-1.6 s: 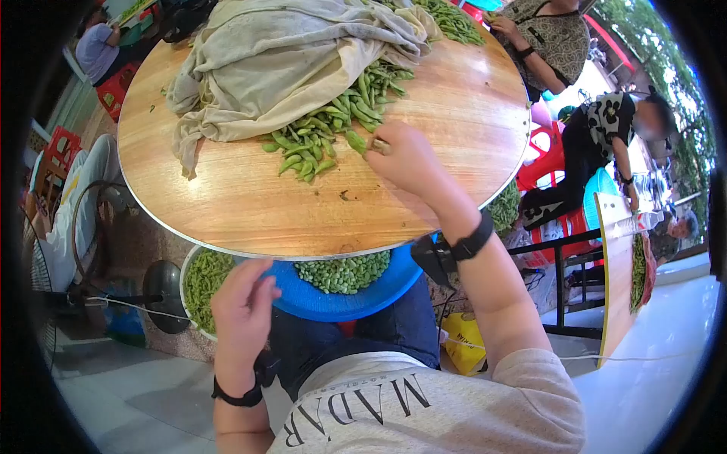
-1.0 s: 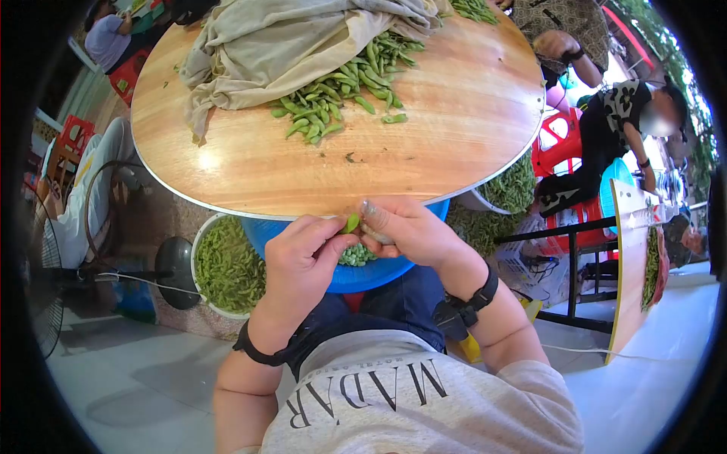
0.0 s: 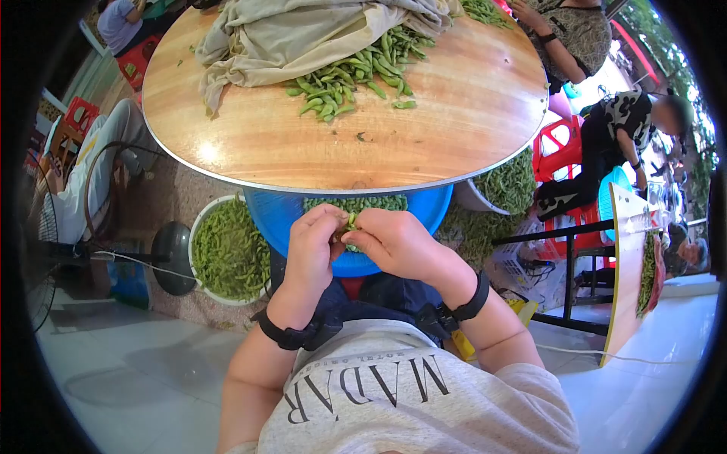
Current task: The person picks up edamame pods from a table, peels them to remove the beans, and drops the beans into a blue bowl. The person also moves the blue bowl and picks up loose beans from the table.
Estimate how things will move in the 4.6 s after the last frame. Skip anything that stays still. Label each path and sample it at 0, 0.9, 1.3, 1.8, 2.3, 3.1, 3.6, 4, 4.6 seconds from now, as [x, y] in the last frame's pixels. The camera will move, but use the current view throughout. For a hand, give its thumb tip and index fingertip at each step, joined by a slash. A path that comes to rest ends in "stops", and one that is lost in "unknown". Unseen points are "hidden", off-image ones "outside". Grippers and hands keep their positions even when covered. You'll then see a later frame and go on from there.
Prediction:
green edamame pod: [351, 220] [348, 226] [361, 223] [350, 230] [240, 240] hidden hidden hidden hidden
green edamame pod: hidden hidden hidden hidden hidden [357, 192] [359, 220] [354, 221] [358, 225]
left hand: [339, 214]/[345, 220] [345, 223]/[349, 224] [355, 231]/[356, 225] [343, 225]/[345, 230] [246, 236]/[240, 225] [346, 202]/[348, 186] [348, 229]/[350, 219] stops
right hand: [350, 239]/[365, 236] [368, 226]/[367, 228] [365, 227]/[366, 233] [353, 234]/[359, 223] [371, 200]/[369, 193] [377, 170]/[371, 191] [366, 196]/[362, 229] [361, 209]/[363, 238] [362, 205]/[362, 232]

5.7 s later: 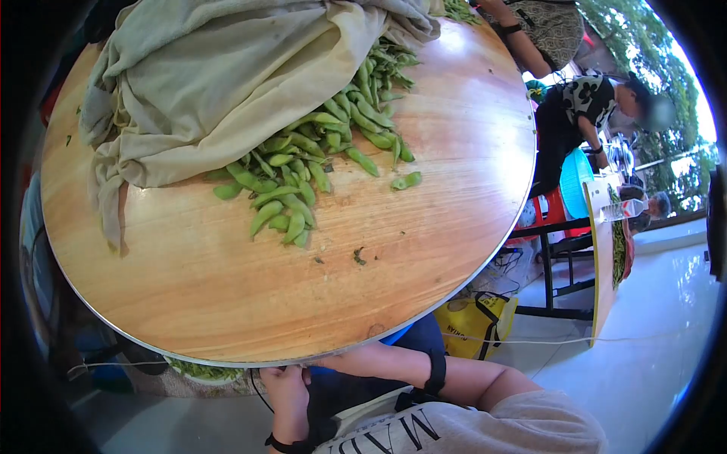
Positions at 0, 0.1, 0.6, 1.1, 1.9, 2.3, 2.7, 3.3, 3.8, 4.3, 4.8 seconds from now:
blue plastic bowl: [395, 336] [395, 336] [395, 336] [395, 336] [334, 317] [345, 345] stops
green edamame pod: hidden hidden hidden hidden [255, 231] [336, 346] [377, 412] [375, 401] [370, 390] [374, 383] [366, 381]
left hand: [294, 349]/[294, 347] [303, 352]/[302, 350] [212, 382]/[200, 372] [254, 385]/[250, 372] [329, 371]/[337, 357] [351, 399]/[355, 385] [369, 412]/[369, 406] [377, 402]/[372, 395] [376, 395]/[371, 391] [375, 390]/[370, 392] [369, 384]/[362, 383]
right hand: [308, 357]/[301, 339] [313, 355]/[305, 341] [366, 343]/[360, 334] [336, 261]/[325, 241] [280, 234]/[273, 223] [377, 344]/[360, 330] [397, 414]/[393, 408] [386, 387]/[384, 400] [368, 383]/[378, 390] [372, 371]/[380, 386] [365, 372]/[376, 384]

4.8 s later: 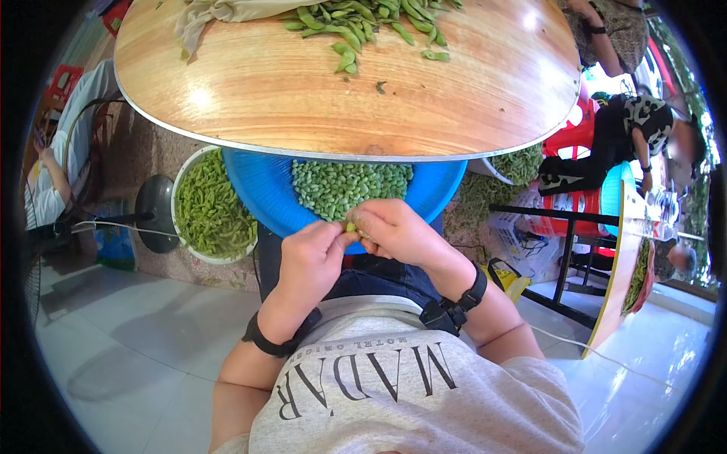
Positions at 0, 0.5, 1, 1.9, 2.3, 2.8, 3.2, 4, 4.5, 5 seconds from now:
blue plastic bowl: [345, 187] [345, 187] [345, 187] [344, 195] [343, 193] [353, 192] [356, 199] stops
green edamame pod: [350, 227] [343, 216] [352, 207] hidden hidden hidden hidden hidden hidden hidden
left hand: [351, 233]/[345, 230] [337, 212]/[339, 222] [350, 200]/[352, 217] [199, 210]/[176, 198] [264, 210]/[262, 216] [238, 184]/[229, 178] [297, 253]/[300, 252] [226, 168]/[229, 173] [316, 267]/[310, 286] [331, 48]/[335, 37]
right hand: [352, 210]/[359, 237] [343, 224]/[351, 206] [355, 207]/[358, 204] [441, 182]/[460, 170] [457, 185]/[457, 189] [470, 145]/[471, 138] [478, 160]/[478, 162] [480, 188]/[475, 189] [475, 115]/[477, 105] [494, 196]/[486, 190]

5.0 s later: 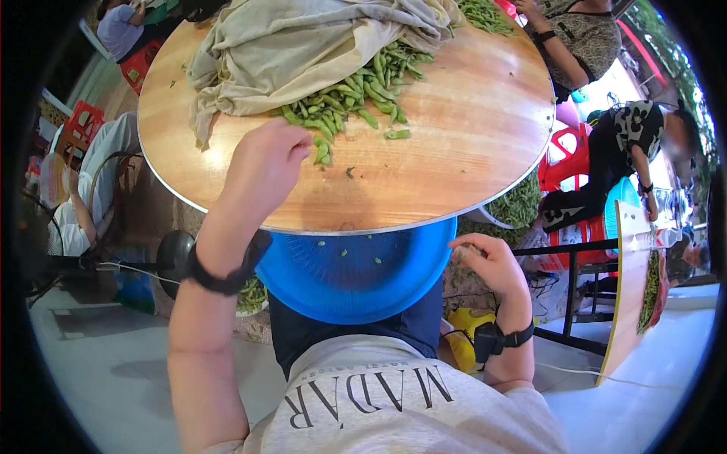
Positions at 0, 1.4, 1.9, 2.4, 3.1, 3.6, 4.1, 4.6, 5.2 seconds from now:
green edamame pod: hidden [321, 243] [327, 250] [330, 262] [341, 259] [343, 252] [255, 260] hidden hidden
green edamame pod: hidden [326, 138] [326, 138] [326, 138] [326, 138] [326, 138] [326, 138] [325, 184] [327, 245]
left hand: [304, 149]/[306, 139] [316, 259]/[313, 243] [328, 261]/[320, 253] [332, 274]/[329, 268] [333, 261]/[337, 265] [341, 254]/[341, 259] [254, 266]/[251, 258] [250, 242]/[257, 224] [318, 260]/[319, 242]
right hand: [458, 251]/[454, 246] [353, 220]/[344, 246] [337, 233]/[336, 255] [339, 250]/[341, 267] [345, 263]/[347, 254] [346, 260]/[350, 248] [368, 274]/[369, 268] [317, 135]/[324, 136] [349, 225]/[338, 247]

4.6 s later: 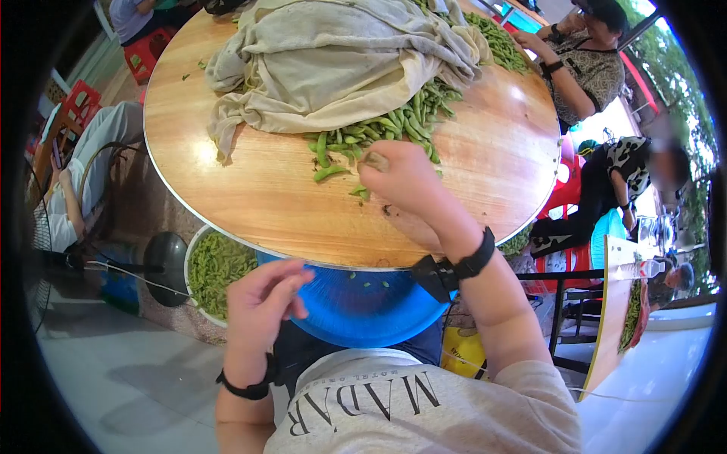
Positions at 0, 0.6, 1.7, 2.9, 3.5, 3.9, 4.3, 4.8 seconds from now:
green edamame pod: [364, 220] [363, 280] [357, 291] hidden hidden hidden hidden hidden
green edamame pod: [329, 171] [329, 171] [329, 171] [320, 178] [356, 257] [372, 280] [369, 286] [359, 289]
left hand: [294, 279]/[299, 259] [366, 299]/[367, 282] [355, 296]/[359, 295] [229, 290]/[223, 274] [347, 277]/[352, 262] [367, 299]/[368, 286] [367, 302]/[367, 288] [349, 287]/[360, 293]
right hand: [365, 172]/[369, 172] [404, 270]/[386, 288] [369, 295]/[375, 304] [332, 190]/[334, 182] [376, 249]/[369, 252] [385, 270]/[382, 296] [379, 278]/[374, 297] [365, 307]/[372, 302]

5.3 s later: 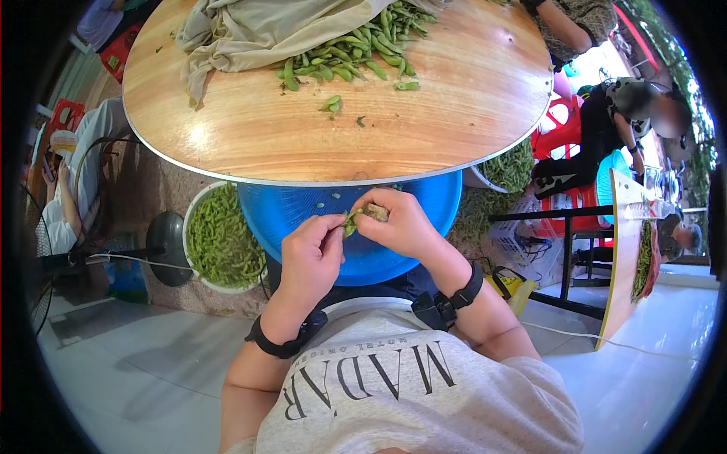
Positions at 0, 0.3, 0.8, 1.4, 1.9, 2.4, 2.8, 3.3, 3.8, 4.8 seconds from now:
green edamame pod: [351, 224] [348, 218] [264, 214] hidden hidden hidden hidden hidden hidden hidden
green edamame pod: [376, 69] [376, 69] [376, 69] [406, 69] [386, 109] [363, 179] [355, 198] [347, 197] [343, 208] hidden
short green edamame pod: [406, 85] [406, 85] [406, 85] [406, 85] [406, 85] [406, 85] [406, 85] [406, 85] [406, 85] [379, 79]
left hand: [338, 230]/[344, 219] [340, 224]/[329, 210] [255, 227]/[256, 219] [319, 173]/[330, 162] [353, 129]/[348, 108] [356, 192]/[354, 176] [350, 217]/[346, 199] [342, 207]/[340, 196] [333, 206]/[338, 212] [337, 179]/[346, 172]
right hand: [355, 220]/[361, 208] [354, 233]/[357, 220] [387, 226]/[380, 216] [413, 65]/[409, 65] [394, 104]/[390, 102] [391, 154]/[378, 183] [369, 168]/[371, 211] [351, 181]/[352, 203] [349, 219]/[356, 209] [393, 87]/[399, 86]

